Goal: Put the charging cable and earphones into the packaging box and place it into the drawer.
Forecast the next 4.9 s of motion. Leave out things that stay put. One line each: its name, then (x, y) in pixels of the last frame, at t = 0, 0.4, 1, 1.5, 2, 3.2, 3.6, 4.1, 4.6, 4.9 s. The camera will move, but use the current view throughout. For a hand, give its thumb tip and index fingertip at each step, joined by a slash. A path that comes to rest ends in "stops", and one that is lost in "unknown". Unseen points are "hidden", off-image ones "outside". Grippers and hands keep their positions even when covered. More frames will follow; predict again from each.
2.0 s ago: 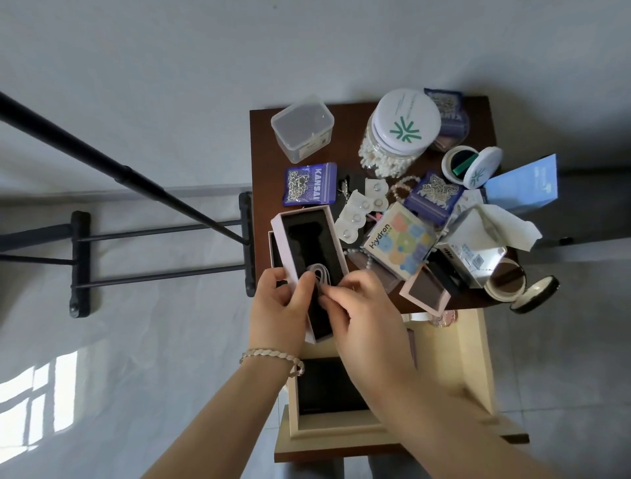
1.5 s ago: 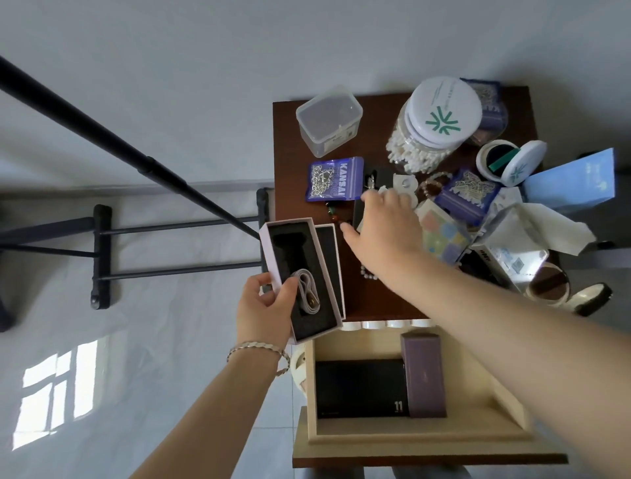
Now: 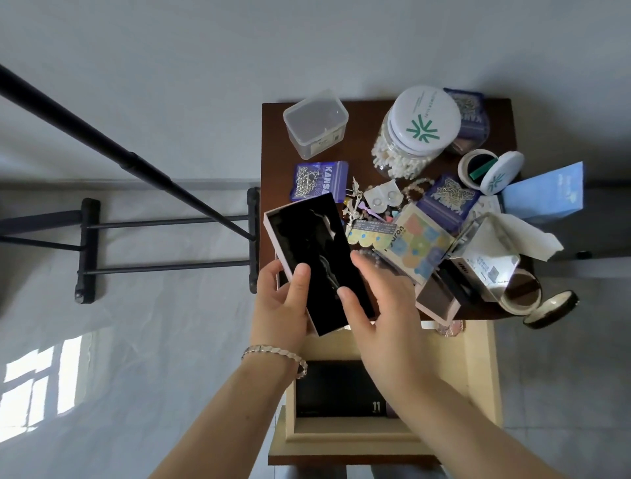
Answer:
pink rectangular box base: (306, 264) (309, 267) (308, 278) (270, 270) (267, 277) (372, 316) (377, 319) (378, 321) (365, 325) (329, 329)
black foam insert: (321, 264) (313, 267) (305, 276) (262, 267) (261, 275) (384, 319) (391, 321) (391, 324) (372, 327) (330, 331)
white and gold wand-shaped accessory: (353, 204) (353, 204) (353, 204) (336, 200) (337, 211) (458, 329) (463, 333) (441, 337) (395, 331) (333, 333)
left hand: (304, 263)/(300, 257) (305, 267)/(299, 257) (327, 310)/(306, 251) (282, 278)/(263, 255) (284, 280)/(262, 266) (395, 342)/(361, 288) (394, 341)/(369, 293) (389, 346)/(372, 296) (377, 347)/(362, 297) (338, 342)/(327, 303)
right hand: (338, 285)/(347, 248) (334, 286)/(338, 255) (319, 240)/(314, 226) (345, 219)/(358, 197) (341, 223)/(362, 209) (385, 280)/(392, 295) (396, 286)/(397, 290) (387, 292)/(395, 289) (370, 292)/(366, 279) (334, 294)/(334, 286)

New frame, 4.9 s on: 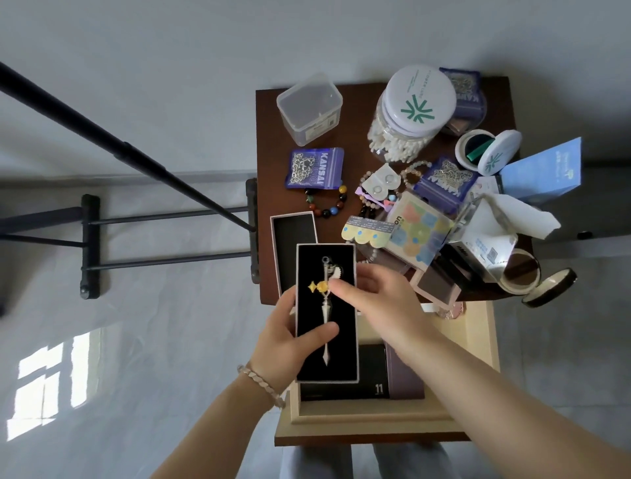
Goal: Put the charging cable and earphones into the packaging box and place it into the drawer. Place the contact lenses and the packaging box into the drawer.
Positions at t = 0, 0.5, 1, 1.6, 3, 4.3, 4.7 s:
pink rectangular box base: (327, 312) (223, 299) (307, 294) (400, 321) (401, 366) (406, 361) (406, 361)
black foam insert: (327, 312) (218, 299) (315, 284) hidden hidden hidden hidden
white and gold wand-shaped accessory: (326, 308) (216, 292) (318, 273) hidden hidden hidden hidden
pink rectangular box lid: (292, 242) (294, 259) (336, 296) (425, 321) (407, 365) (409, 360) (409, 360)
colorful Hydron contact lens box: (416, 231) (416, 231) (416, 231) (416, 231) (416, 231) (345, 349) (326, 379)
left hand: (336, 324)/(325, 286) (231, 309)/(216, 290) (323, 301)/(315, 259) (409, 296)/(421, 280) (348, 348)/(357, 346) (298, 312)/(310, 306) (287, 354)/(284, 341)
right hand: (331, 277)/(331, 270) (316, 268)/(328, 243) (319, 301)/(336, 290) (398, 324)/(439, 264) (387, 349)/(411, 318) (333, 336)/(344, 305) (338, 359)/(330, 349)

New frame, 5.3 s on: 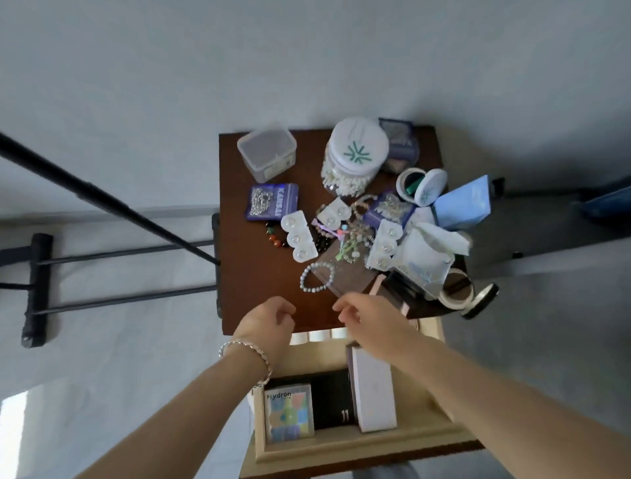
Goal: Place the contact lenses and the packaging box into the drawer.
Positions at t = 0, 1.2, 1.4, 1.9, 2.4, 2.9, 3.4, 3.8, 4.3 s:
Hydron contact lens box with silver back: (424, 259) (424, 259) (424, 259) (429, 243) (311, 353) (274, 319) (294, 316) (312, 318) (323, 321)
three-pack contact lens blister strip: (299, 236) (299, 236) (299, 236) (299, 236) (299, 236) (298, 228) (302, 238) (311, 267) (332, 280)
left hand: (287, 314)/(298, 310) (343, 185)/(351, 184) (358, 208)/(366, 207) (409, 241)/(381, 212) (326, 299)/(313, 254) (272, 301)/(242, 272) (290, 302)/(266, 269) (310, 305)/(291, 266) (338, 311)/(315, 266)
right hand: (343, 307)/(330, 308) (396, 162)/(404, 138) (420, 199)/(429, 181) (458, 167)/(429, 162) (313, 245)/(315, 241) (302, 229)/(311, 230) (317, 249)/(303, 225) (328, 279)/(321, 264) (355, 277)/(335, 268)

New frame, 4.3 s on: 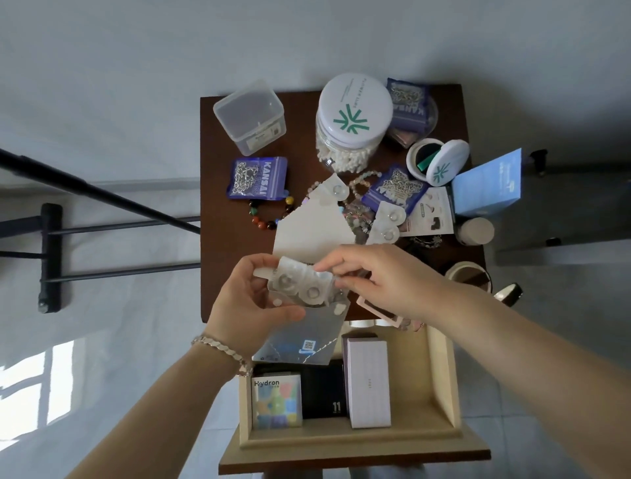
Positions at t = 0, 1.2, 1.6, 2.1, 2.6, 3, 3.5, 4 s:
Hydron contact lens box with silver back: (301, 324) (275, 314) (271, 305) (269, 308) (277, 312) (293, 320) (281, 326) (256, 302)
three-pack contact lens blister strip: (386, 224) (386, 224) (388, 232) (362, 249) (361, 215) (290, 287) (277, 293) (254, 276)
left hand: (310, 320)/(286, 266) (276, 305)/(248, 269) (274, 296)/(244, 261) (271, 296)/(241, 264) (279, 300)/(250, 268) (292, 313)/(269, 267) (278, 318)/(255, 279) (253, 283)/(219, 252)
right hand: (333, 280)/(309, 269) (366, 234)/(354, 221) (370, 228)/(410, 214) (352, 239)/(381, 226) (349, 213)/(360, 188) (300, 280)/(279, 268) (298, 278)/(271, 274) (328, 194)/(323, 177)

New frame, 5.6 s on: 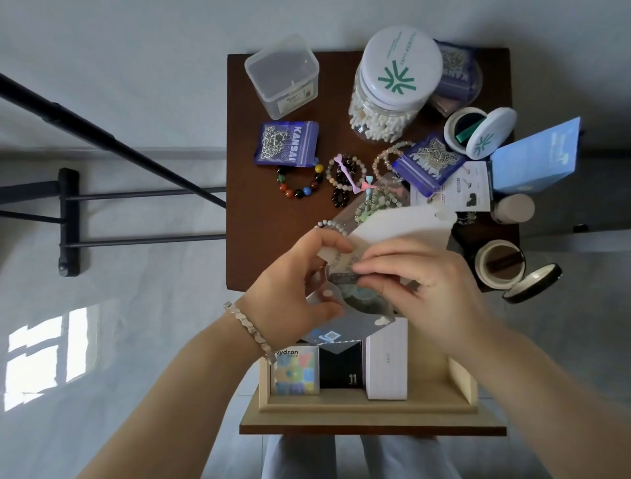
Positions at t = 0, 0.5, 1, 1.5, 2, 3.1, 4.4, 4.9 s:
Hydron contact lens box with silver back: (353, 304) (335, 310) (332, 300) (338, 298) (349, 301) (318, 302) (318, 360) (292, 376)
two-pack contact lens blister strip: (347, 278) (337, 278) (336, 265) hidden hidden hidden hidden hidden
left hand: (343, 305)/(350, 253) (342, 296)/(321, 249) (318, 275)/(300, 249) (316, 261)/(302, 253) (321, 263)/(312, 236) (299, 255)/(297, 262) (257, 355)/(255, 343) (251, 358)/(250, 346)
right hand: (357, 275)/(347, 259) (348, 288)/(339, 283) (373, 266)/(373, 240) (375, 255)/(378, 246) (384, 262)/(382, 250) (337, 307)/(334, 310) (321, 372)/(330, 324) (300, 367)/(296, 333)

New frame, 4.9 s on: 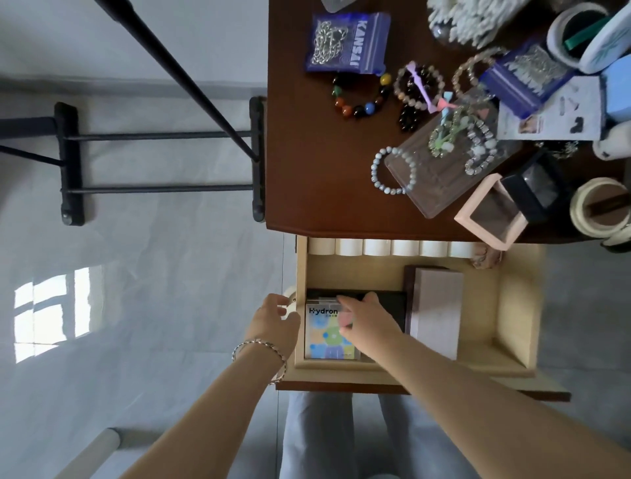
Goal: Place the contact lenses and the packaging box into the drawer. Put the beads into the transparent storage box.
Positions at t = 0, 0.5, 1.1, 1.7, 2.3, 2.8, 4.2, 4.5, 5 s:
transparent hinged storage box: (337, 4) (337, 4) outside (371, 227) (319, 163) (310, 171) (344, 160) (329, 151) (304, 138)
multicolored bead bracelet: (361, 94) (361, 94) (361, 94) (361, 94) (361, 94) (361, 94) (343, 143) (343, 148) (322, 137)
pinkish-brown bead bracelet: (419, 85) (419, 85) (419, 85) (419, 85) (421, 74) (307, 159) hidden (340, 130) (317, 120)
black bead bracelet: (410, 115) (410, 115) (410, 115) (410, 115) (352, 149) (307, 175) (327, 156) (329, 152) (306, 139)
flat clear plastic tray: (444, 163) (444, 163) (444, 163) (444, 163) (444, 163) (444, 163) (444, 163) (440, 149) (407, 133)
green and white bead bracelet: (462, 140) (462, 140) (462, 140) (462, 140) (462, 140) (462, 140) (462, 140) (470, 123) (410, 121)
left hand: (291, 308)/(288, 296) (323, 94)/(316, 46) outside (377, 222)/(361, 83) (340, 179)/(283, 95) (334, 181)/(271, 100) (386, 155)/(319, 77) (364, 174)/(293, 78) (350, 146)/(261, 68)
right hand: (341, 322)/(335, 286) (441, 68)/(421, 68) (477, 7)/outside (406, 94)/(385, 120) (419, 73)/(428, 88) (316, 107)/(314, 107) (342, 131)/(344, 115) (434, 153)/(455, 119) (389, 145)/(381, 128)

